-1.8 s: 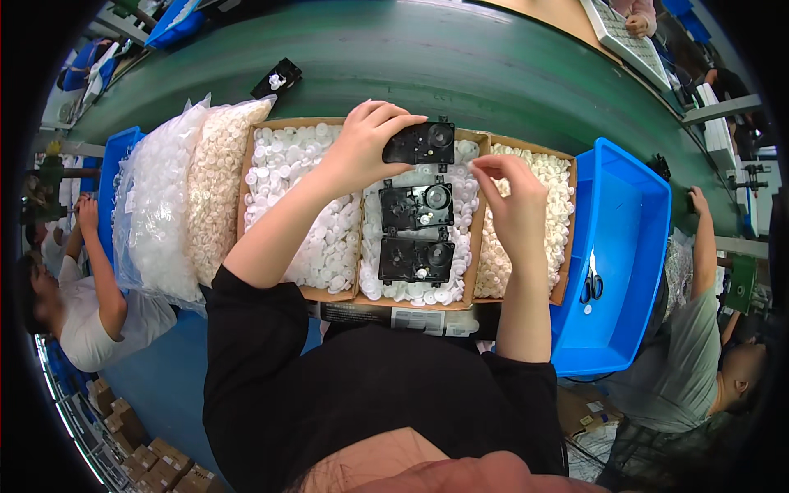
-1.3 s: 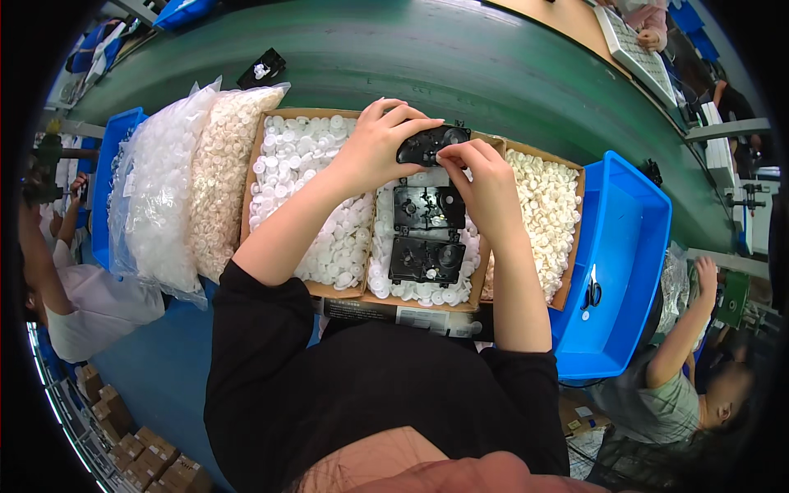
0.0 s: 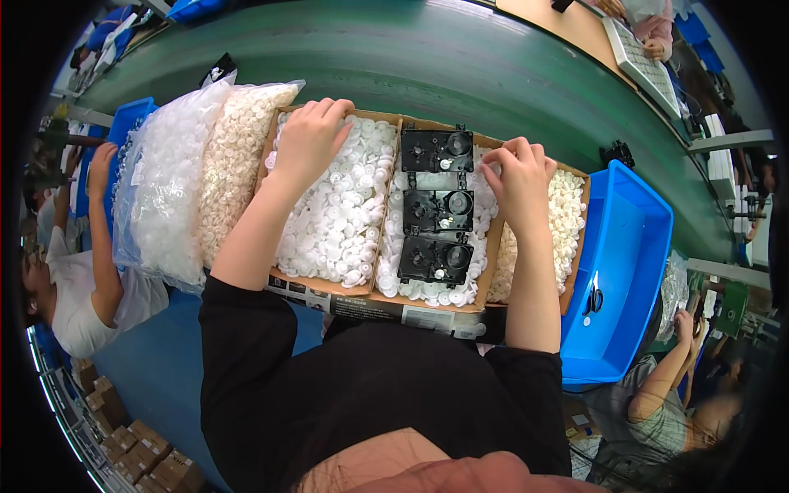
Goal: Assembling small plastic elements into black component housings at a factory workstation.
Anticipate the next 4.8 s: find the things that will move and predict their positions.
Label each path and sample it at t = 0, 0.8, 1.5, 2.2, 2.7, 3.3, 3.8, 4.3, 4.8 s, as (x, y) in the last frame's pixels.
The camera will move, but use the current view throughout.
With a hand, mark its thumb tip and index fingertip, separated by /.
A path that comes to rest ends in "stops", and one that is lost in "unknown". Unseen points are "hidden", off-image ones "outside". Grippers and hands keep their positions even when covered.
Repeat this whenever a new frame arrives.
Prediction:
black plastic housing: (436, 150) (436, 150) (436, 150) (448, 137) (158, 86) stops
black plastic housing: (616, 154) (616, 154) (616, 154) (616, 154) (490, 88) (434, 152) stops
left hand: (350, 125)/(350, 110) (409, 138)/(415, 125) (439, 155)/(454, 136) (427, 160)/(442, 113) (481, 109)/(478, 65) (420, 171)/(433, 120) (419, 172)/(431, 120) (421, 169)/(431, 123) (414, 157)/(422, 116)
right hand: (486, 169)/(491, 163) (448, 165)/(450, 161) (493, 173)/(497, 164) (524, 182)/(526, 174) (524, 180)/(530, 178) (474, 173)/(473, 150) (451, 174)/(452, 167) (458, 184)/(451, 166) (493, 164)/(488, 154)

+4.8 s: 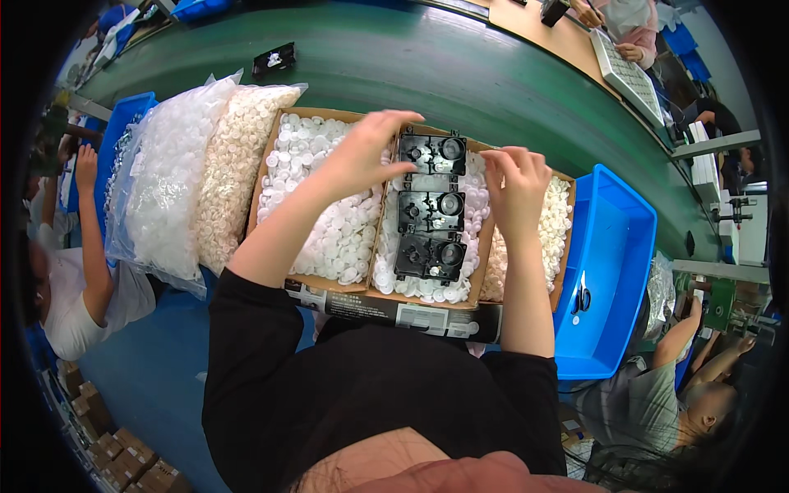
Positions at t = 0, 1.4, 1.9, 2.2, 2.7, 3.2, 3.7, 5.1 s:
black plastic housing: (432, 154) (432, 154) (432, 154) (432, 154) (432, 154) (432, 154) (437, 155) (357, 74)
small white plastic gear: hidden (456, 165) (434, 164) (435, 164) hidden hidden hidden hidden
small white plastic gear: hidden hidden (409, 146) (427, 147) (438, 152) (437, 152) hidden hidden
left hand: (411, 160)/(421, 121) (378, 144)/(386, 129) (408, 152)/(415, 140) (423, 156)/(430, 141) (435, 160)/(443, 147) (435, 157)/(437, 146) (429, 166)/(435, 142) (368, 187)/(373, 171)
right hand: (485, 169)/(481, 159) (458, 170)/(464, 160) (438, 170)/(439, 158) (440, 172)/(440, 162) (473, 170)/(477, 164) (503, 181)/(507, 176) (517, 183)/(519, 179) (463, 212)/(473, 203)

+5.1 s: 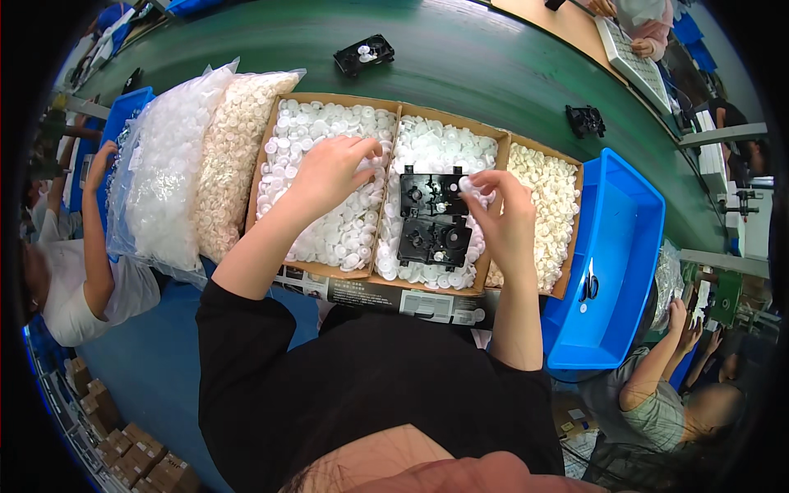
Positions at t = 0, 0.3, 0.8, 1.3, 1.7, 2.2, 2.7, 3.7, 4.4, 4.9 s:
black plastic housing: (434, 194) (434, 194) (434, 194) (434, 194) (434, 194) (452, 185) (191, 53) stops
black plastic housing: (584, 121) (584, 121) (584, 121) (584, 121) (584, 121) (584, 121) (584, 121) (431, 165) stops
small white plastic gear: (466, 185) (439, 204) (436, 204) hidden hidden hidden hidden hidden hidden hidden
left hand: (370, 171)/(376, 155) (376, 162)/(378, 148) (415, 172)/(424, 158) (434, 200)/(443, 189) (432, 204)/(441, 191) (431, 203)/(449, 160) (416, 70)/(401, 27) (414, 193)/(431, 148) (417, 190)/(432, 147) (421, 189)/(434, 143)
right hand: (469, 196)/(478, 187) (444, 214)/(447, 202) (443, 217)/(442, 204) (460, 214)/(457, 201) (495, 205)/(495, 192) (509, 159)/(510, 155) (516, 168)/(517, 162) (448, 189)/(449, 172) (447, 181)/(452, 173) (448, 193)/(450, 187)

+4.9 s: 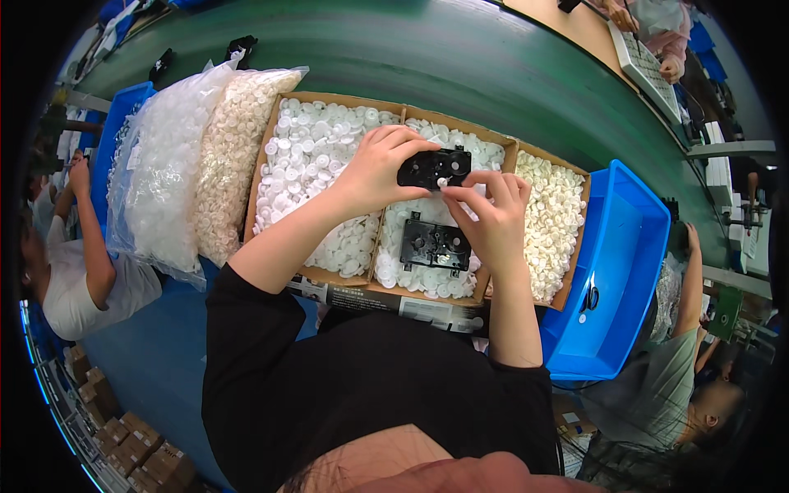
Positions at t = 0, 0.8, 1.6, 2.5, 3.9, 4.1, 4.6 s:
black plastic housing: (434, 169) (443, 166) (443, 166) (457, 171) (281, 42) stops
left hand: (424, 194)/(438, 148) (357, 169)/(367, 160) (446, 157)/(454, 151) (444, 180)/(463, 151) (361, 180)/(376, 175) (360, 183)/(380, 179) (417, 229)/(431, 218)
right hand: (450, 200)/(453, 195) (471, 178)/(476, 172) (457, 183)/(461, 174) (506, 187)/(509, 179) (447, 255)/(452, 249) (442, 259)/(447, 255) (440, 264)/(440, 255)

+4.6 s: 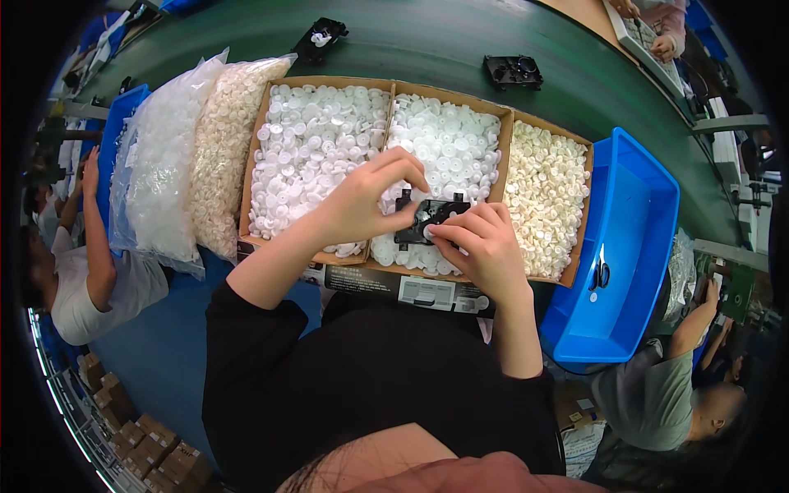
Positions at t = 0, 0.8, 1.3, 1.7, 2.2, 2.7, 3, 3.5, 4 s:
black plastic housing: (430, 222) (430, 222) (436, 220) (492, 61) (388, 42) stops
black plastic housing: (513, 71) (513, 71) (513, 71) (513, 71) (403, 39) (440, 174) (442, 173) (444, 171) (437, 169)
left hand: (412, 204)/(425, 191) (426, 227)/(439, 215) (424, 242)/(442, 206) (485, 91)/(459, 28) (406, 68)/(403, 26) (435, 197)/(456, 155) (442, 198)/(454, 154) (443, 195)/(453, 149) (436, 193)/(452, 137)
right hand: (439, 240)/(438, 230) (475, 231)/(478, 219) (518, 191)/(520, 183) (513, 177)/(516, 169) (525, 176)/(533, 169) (449, 196)/(453, 185) stops

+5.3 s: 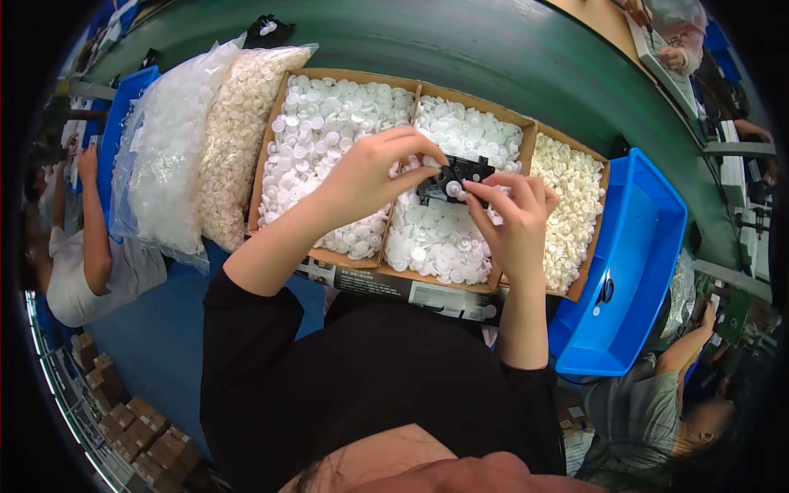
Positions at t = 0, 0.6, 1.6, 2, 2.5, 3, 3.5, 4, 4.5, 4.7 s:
black plastic housing: (455, 180) (455, 180) (455, 180) (455, 180) (455, 180) (423, 56) (285, 32) stops
black plastic housing: (619, 147) (619, 147) (619, 147) (619, 147) (619, 147) (619, 147) (437, 57) (463, 195) (458, 178) (458, 180)
small white plastic gear: (432, 166) (459, 176) (457, 175) (462, 177) (456, 182) hidden hidden hidden hidden hidden
left hand: (431, 175)/(442, 162) (458, 186)/(466, 175) (453, 178)/(455, 169) (456, 181)/(459, 170) (450, 189)/(456, 170) (428, 83)/(399, 33) (406, 78)/(429, 43) (446, 216)/(476, 166) (455, 202)/(468, 152) (455, 203)/(468, 153)
right hand: (472, 198)/(473, 187) (515, 208)/(519, 198) (525, 209)/(528, 201) (522, 209)/(527, 202) (521, 208)/(525, 201) (534, 204)/(538, 195) (526, 206)/(531, 203) (526, 202)/(531, 198) (534, 199)/(542, 194) (535, 200)/(542, 190)

